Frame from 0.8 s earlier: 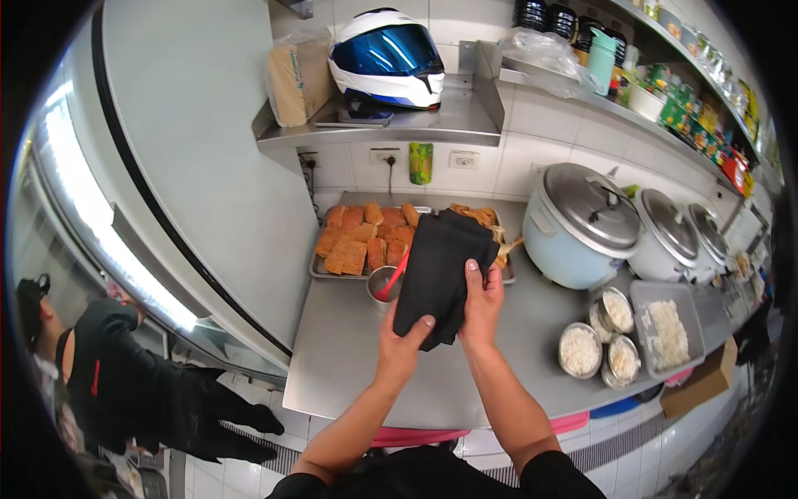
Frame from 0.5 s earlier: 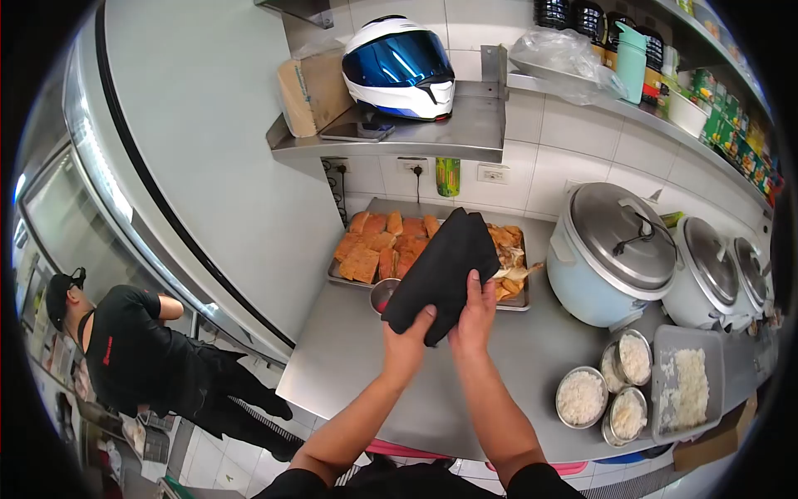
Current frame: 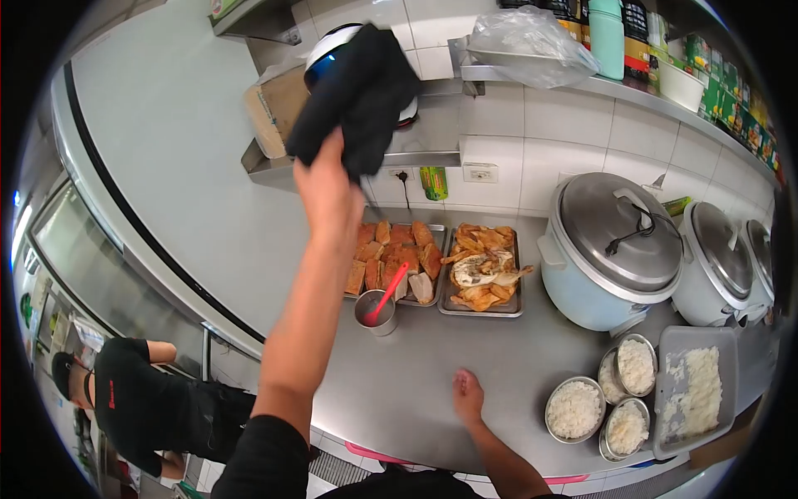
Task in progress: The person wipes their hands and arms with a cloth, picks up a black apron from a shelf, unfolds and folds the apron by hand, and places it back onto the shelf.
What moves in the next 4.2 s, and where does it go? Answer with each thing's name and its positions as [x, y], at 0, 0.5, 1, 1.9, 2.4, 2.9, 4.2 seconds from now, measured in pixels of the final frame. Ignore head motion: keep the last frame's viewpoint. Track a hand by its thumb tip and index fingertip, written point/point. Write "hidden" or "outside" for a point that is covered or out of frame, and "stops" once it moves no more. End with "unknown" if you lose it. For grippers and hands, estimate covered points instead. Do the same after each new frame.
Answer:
folded black apron: [358, 97] [439, 98] [439, 103] [433, 113] stops
left hand: [338, 125]/[330, 104] [430, 122]/[446, 106] [426, 110]/[422, 91] [435, 244]/[434, 246] [402, 421]/[398, 431] unknown
right hand: [454, 375]/[457, 372] [447, 388]/[448, 385] [446, 388]/[448, 386] [446, 389]/[449, 386] [443, 390]/[444, 387] [404, 426]/[404, 424] [340, 434]/[341, 433]

